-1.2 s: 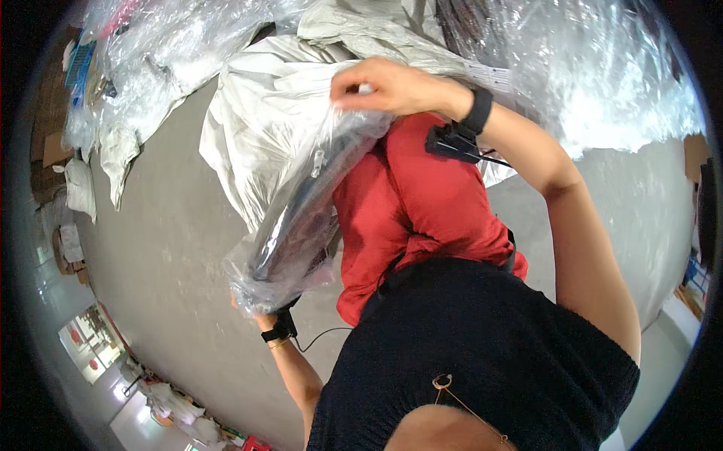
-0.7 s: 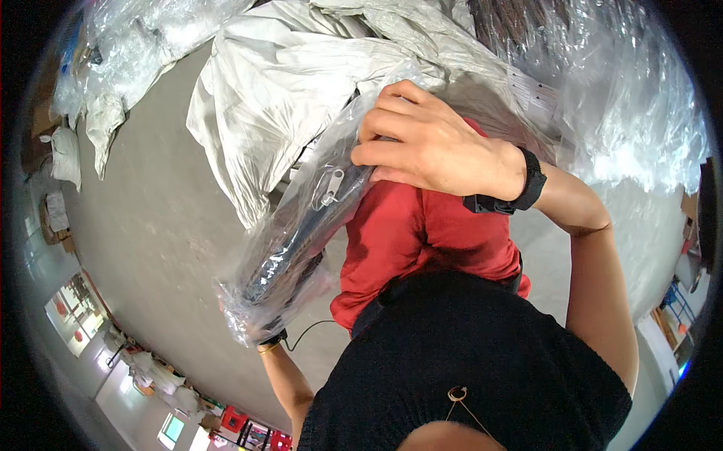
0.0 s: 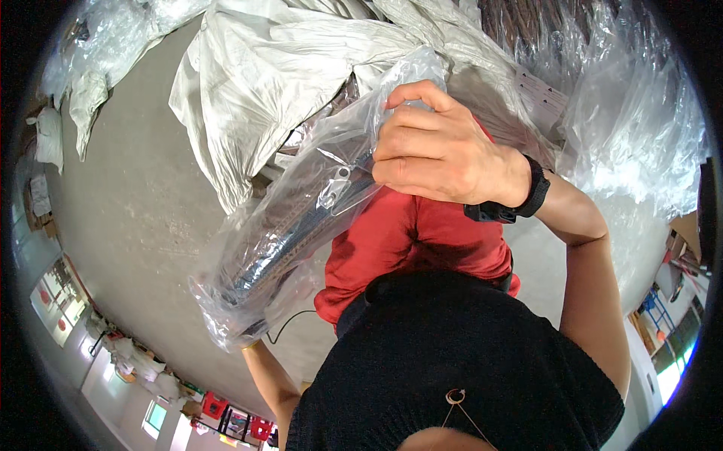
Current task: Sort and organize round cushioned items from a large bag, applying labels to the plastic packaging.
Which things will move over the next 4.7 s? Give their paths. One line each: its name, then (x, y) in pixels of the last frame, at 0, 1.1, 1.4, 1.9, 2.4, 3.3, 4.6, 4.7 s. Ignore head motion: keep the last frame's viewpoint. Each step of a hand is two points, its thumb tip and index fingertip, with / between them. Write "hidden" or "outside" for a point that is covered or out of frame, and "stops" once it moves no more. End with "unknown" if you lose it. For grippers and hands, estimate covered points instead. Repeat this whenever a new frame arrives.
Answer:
round brown cushioned item in clear plastic bag: (307, 214) (307, 192) (288, 212) (286, 245) (232, 241) (291, 178) (313, 162) (333, 148)
left hand: (228, 281)/(218, 281) (243, 253)/(222, 258) (252, 264)/(224, 265) (205, 339)/(197, 345) (188, 264)/(196, 242) (312, 282)/(283, 260) (269, 236)/(276, 224) (262, 239)/(270, 226)
right hand: (398, 183)/(396, 173) (419, 118)/(418, 96) (389, 203)/(324, 153) (317, 233)/(289, 230) (222, 408)/(183, 413) (426, 93)/(395, 76) (388, 76)/(395, 60) (435, 110)/(432, 77)

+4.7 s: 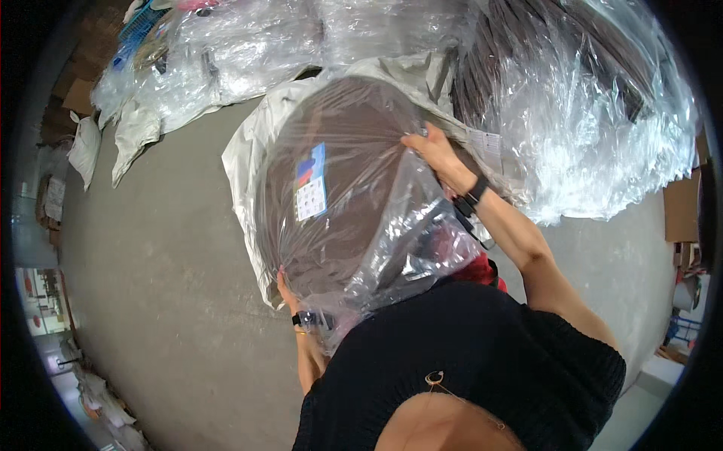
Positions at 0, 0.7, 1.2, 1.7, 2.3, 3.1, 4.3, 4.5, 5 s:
round brown cushioned item in clear plastic bag: (348, 194) (358, 178) (376, 174) (375, 159) (360, 158) (360, 158) (364, 156) (374, 167) (372, 170)
white sheet of warning labels: (483, 152) hidden hidden (527, 141) (336, 130) (315, 149) (388, 125) (515, 49) (480, 156)
small white warning sticker: hidden hidden hidden hidden (343, 161) (344, 176) (303, 141) stops
left hand: (281, 273)/(289, 265) (257, 304)/(249, 298) (265, 284)/(250, 280) (376, 224)/(374, 165) (355, 182)/(305, 134) (355, 193)/(351, 173) (377, 237)/(336, 175) (362, 254)/(332, 199) (351, 249)/(327, 206)
right hand: (407, 140)/(405, 128) (482, 234)/(479, 211) (495, 174)/(492, 165) (549, 148)/(545, 137) (406, 162)/(391, 140) (374, 177)/(367, 162) (418, 158)/(419, 156) (556, 56)/(564, 45) (487, 173)/(482, 164)

